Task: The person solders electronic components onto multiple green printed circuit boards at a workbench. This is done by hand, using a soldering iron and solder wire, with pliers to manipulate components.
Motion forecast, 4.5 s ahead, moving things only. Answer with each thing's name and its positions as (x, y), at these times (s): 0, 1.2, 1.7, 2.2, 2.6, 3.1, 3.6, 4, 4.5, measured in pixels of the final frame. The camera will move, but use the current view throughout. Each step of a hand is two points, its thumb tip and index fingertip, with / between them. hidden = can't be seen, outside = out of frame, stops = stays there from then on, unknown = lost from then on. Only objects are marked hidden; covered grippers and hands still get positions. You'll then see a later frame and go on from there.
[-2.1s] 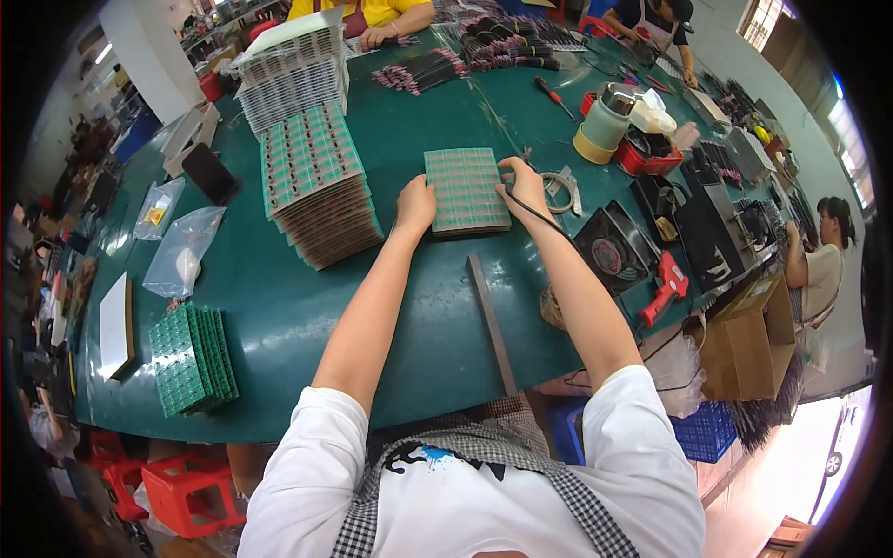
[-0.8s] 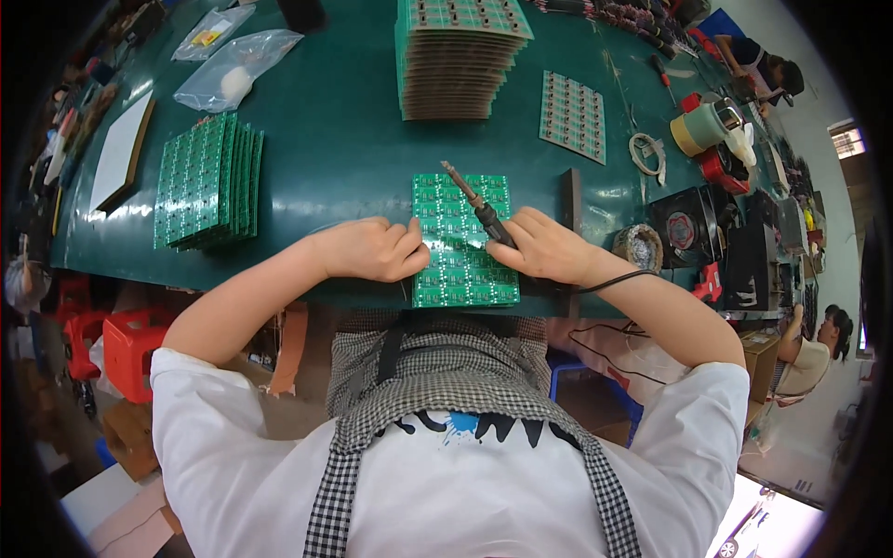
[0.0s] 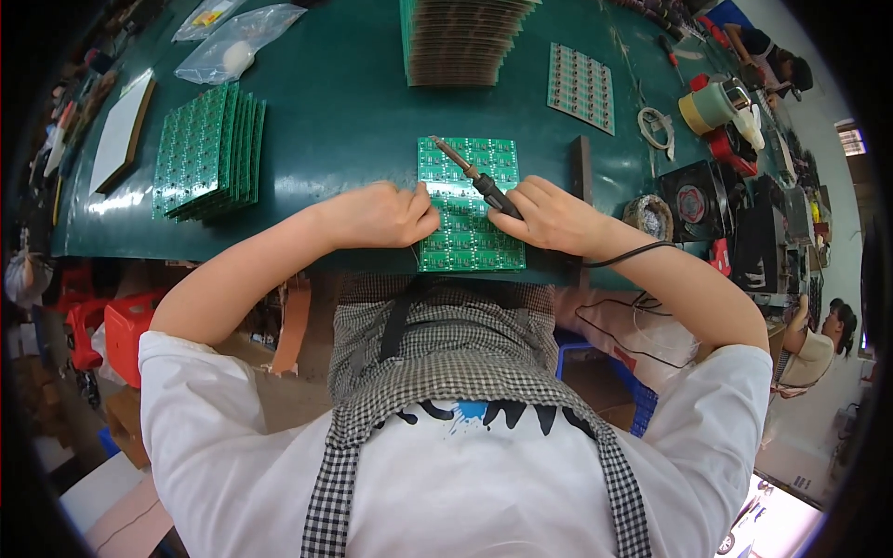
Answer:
soldering iron: (488, 188) (570, 152) (515, 148) (515, 149) (515, 150) (535, 192) (569, 200) (582, 204) (652, 287)
dark metal bar: (580, 206) (534, 198) (482, 194) stops
thin solder wire: (414, 254) (323, 240) (328, 242) (329, 245) (328, 243) (371, 249) (486, 263) (462, 256) (352, 159)
left hand: (410, 216)/(415, 205) (417, 210)/(403, 179) (427, 215)/(417, 177) (426, 219)/(420, 182) (427, 216)/(418, 182) (473, 241)/(469, 211) (460, 281)/(469, 256) (425, 241)/(424, 239) (346, 163)/(345, 157)
right hand: (522, 220)/(499, 212) (530, 196)/(549, 189) (479, 195)/(490, 186) unknown

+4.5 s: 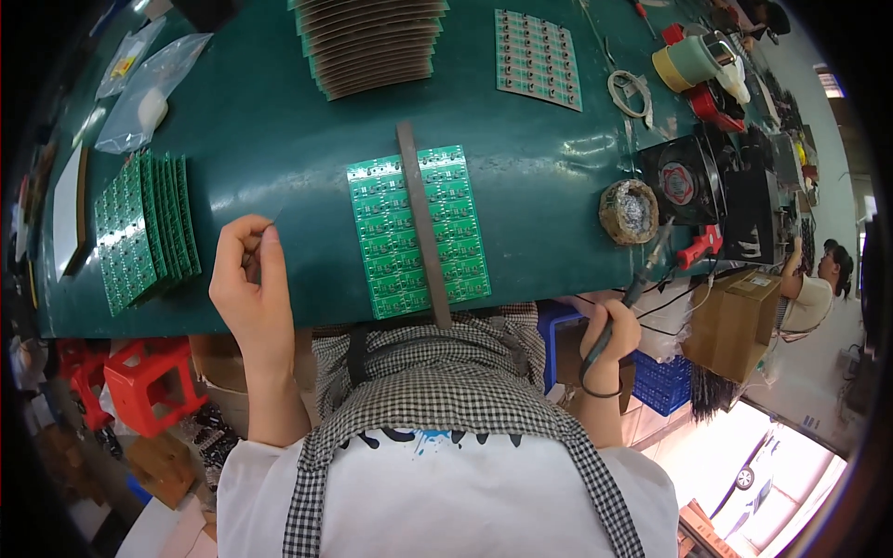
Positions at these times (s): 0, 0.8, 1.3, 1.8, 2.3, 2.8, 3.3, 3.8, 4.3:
soldering iron: (638, 286) (477, 207) (426, 198) (420, 198) (419, 198) (420, 202) (418, 197) (424, 204) (419, 196)
thin solder wire: (275, 220) (293, 262) (300, 261) (302, 262) (305, 264) (305, 264) (314, 270) stops
left hand: (269, 228)/(267, 220) (376, 178)/(366, 177) (386, 177)/(379, 173) (386, 173)/(378, 177) (387, 175)/(379, 177) (382, 180)/(380, 176) (388, 177)/(384, 173) stops
right hand: (594, 297)/(602, 301) (478, 269)/(499, 220) (441, 213)/(436, 196) (434, 214)/(431, 196) (432, 219)/(432, 197) (433, 223)/(434, 201) (434, 216)/(432, 194) (441, 223)/(443, 203) (435, 215)/(436, 195)

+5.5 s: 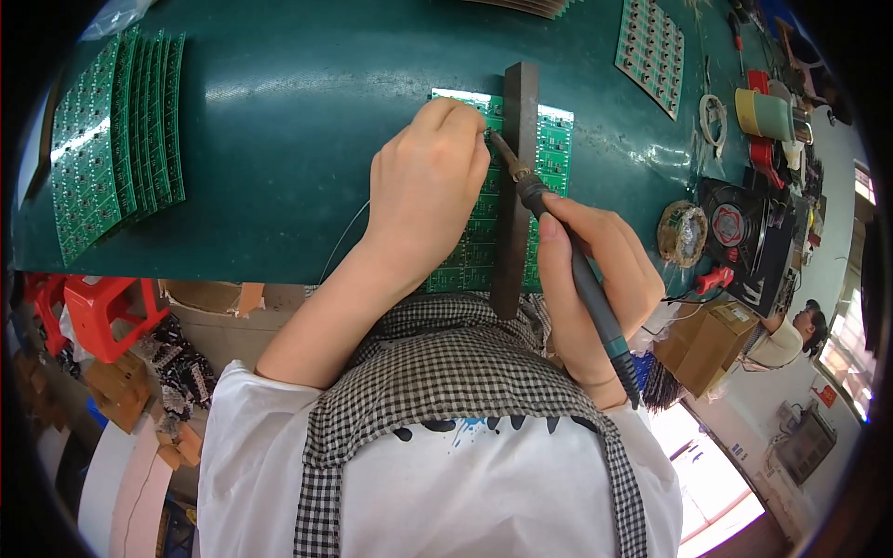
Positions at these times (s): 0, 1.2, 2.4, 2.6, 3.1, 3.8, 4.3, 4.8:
soldering iron: (534, 194) (535, 207) (541, 245) (535, 231) (635, 271) (562, 265) (532, 225) (535, 256)
thin solder wire: (349, 227) (347, 249) (349, 264) (347, 265) (388, 221) (449, 162) (353, 242) (351, 267)
left hand: (473, 139)/(472, 128) (467, 168)/(467, 155) (473, 192)/(469, 186) (466, 195)/(466, 183) (470, 193)/(466, 187) (463, 162)/(459, 150) (474, 161)/(472, 150) (466, 192)/(461, 183)
right hand: (545, 224)/(557, 200) (552, 243)/(560, 217) (551, 274)/(564, 252) (544, 262)/(557, 238) (633, 306)/(652, 285) (573, 303)/(582, 285) (544, 252)/(552, 231) (550, 284)/(555, 265)

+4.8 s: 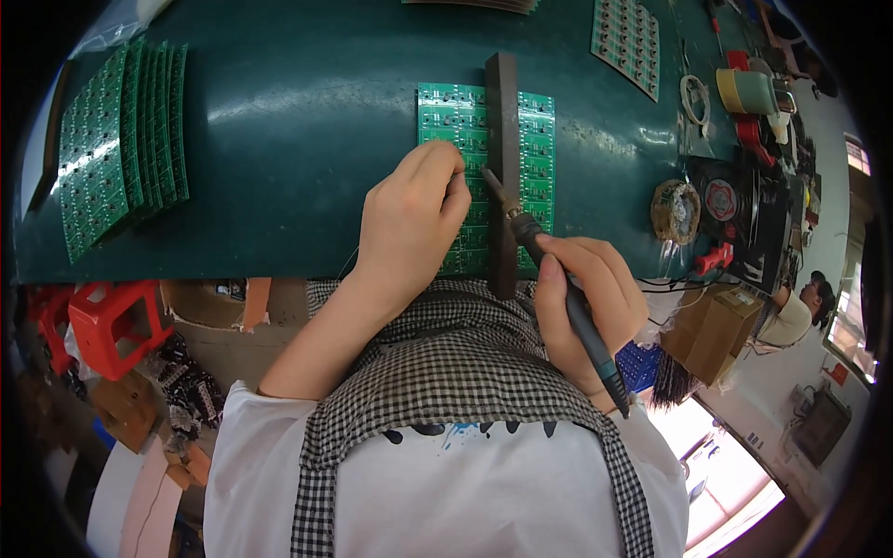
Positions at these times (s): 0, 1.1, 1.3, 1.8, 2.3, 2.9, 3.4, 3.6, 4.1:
soldering iron: (527, 232) (529, 244) (528, 232) (531, 241) (520, 249) (537, 276) (520, 258) (519, 258) (540, 279)
thin solder wire: (350, 258) (349, 263) (352, 261) (355, 261) (362, 271) (455, 214) (359, 274) (358, 274) (462, 219)
left hand: (458, 180)/(452, 171) (458, 180)/(455, 170) (459, 179)/(459, 166) (461, 177)/(458, 167) (459, 197)/(459, 185) (459, 211)/(459, 199) (461, 197)/(462, 185) (457, 198)/(458, 186) (462, 215)/(460, 203)
right hand: (545, 259)/(548, 238) (550, 272)/(551, 251) (547, 260)/(550, 241) (548, 271)/(551, 248) (541, 277)/(543, 258) (557, 303)/(561, 284) (535, 285)/(540, 266) (533, 284)/(540, 264) (560, 306)/(563, 291)

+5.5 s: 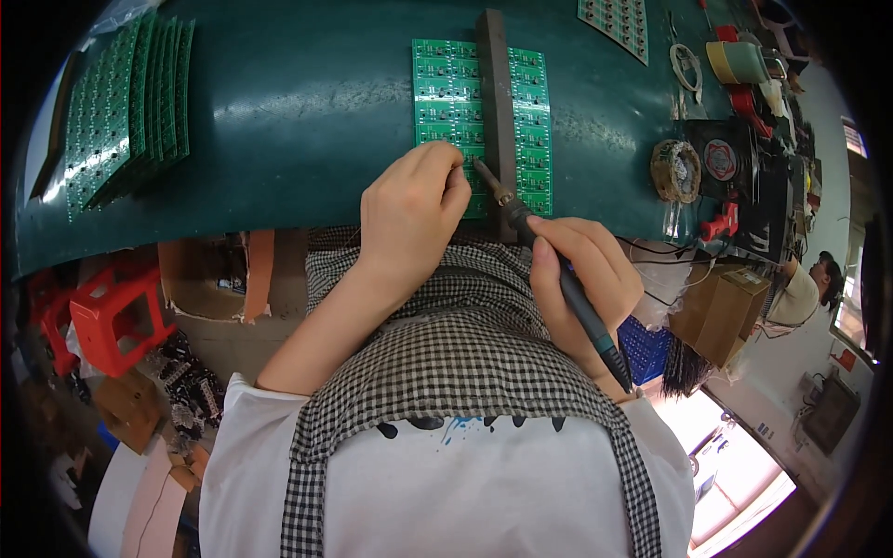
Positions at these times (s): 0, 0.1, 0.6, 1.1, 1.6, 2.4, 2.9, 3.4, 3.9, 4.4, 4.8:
soldering iron: (519, 215) (518, 213) (519, 221) (518, 222) (529, 241) (519, 246) (523, 255) (522, 257) (523, 267) (520, 269) (529, 271)
thin solder wire: (466, 165) (466, 164) (470, 163) (467, 166) (461, 196) (471, 187) (471, 197) (473, 193) (469, 205) (472, 203) (459, 217)
left hand: (457, 171)/(451, 165) (458, 171)/(452, 166) (459, 172)/(460, 164) (458, 174)/(455, 165) (457, 196)/(458, 186) (458, 193)/(457, 183) (461, 209)/(462, 198) (458, 201)/(458, 193) (458, 218)/(457, 207) (460, 212)/(458, 203) (457, 222)/(450, 213)
right hand: (539, 244)/(538, 220) (538, 243)/(540, 219) (539, 250)/(539, 226) (537, 253)/(540, 228) (551, 270)/(553, 247) (541, 274)/(542, 252) (545, 282)/(547, 261) (544, 284)/(547, 261) (545, 294)/(545, 273) (541, 295)/(543, 275) (552, 299)/(553, 279)

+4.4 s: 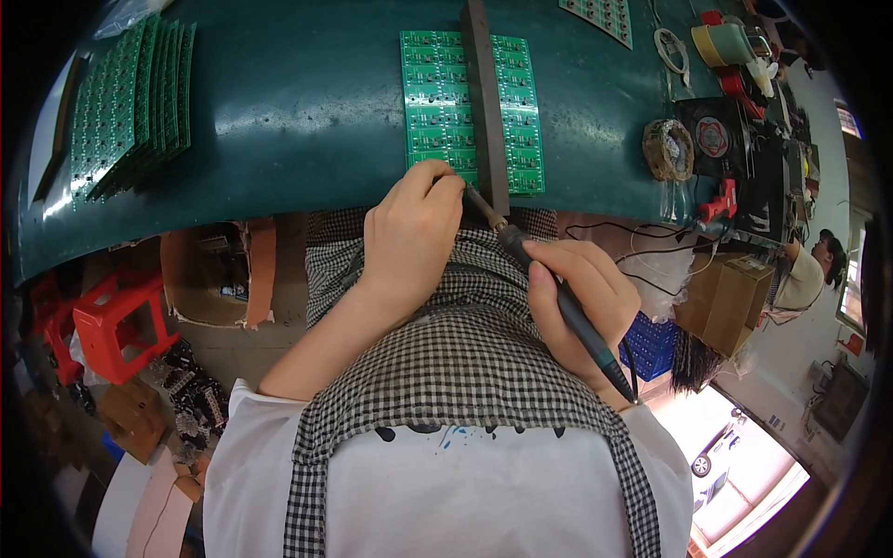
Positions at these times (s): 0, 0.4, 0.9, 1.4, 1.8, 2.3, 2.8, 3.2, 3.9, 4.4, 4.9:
soldering iron: (513, 241) (522, 243) (514, 228) (524, 237) (696, 205) (620, 168) (492, 71) (473, 66) (471, 68) stops
thin solder wire: (465, 186) (452, 200) (460, 172) (455, 173) (413, 164) (330, 53) (286, 158) (294, 157) (296, 157) (293, 164) (297, 167)
left hand: (453, 195)/(450, 186) (450, 205)/(443, 195) (455, 178)/(452, 169) (446, 176)/(443, 167) (396, 171)/(395, 163) (317, 66)/(312, 62) (403, 55)/(395, 54) (404, 55)/(396, 55) (407, 53)/(404, 52) (408, 72)/(400, 64) (402, 66)/(401, 53)
right hand: (537, 268)/(536, 245) (549, 272)/(547, 248) (542, 254)/(538, 234) (549, 266)/(550, 240) (689, 239)/(700, 222) (638, 198)/(640, 172) (522, 86)/(521, 68) (501, 80)/(499, 63) (498, 84)/(498, 66) unknown

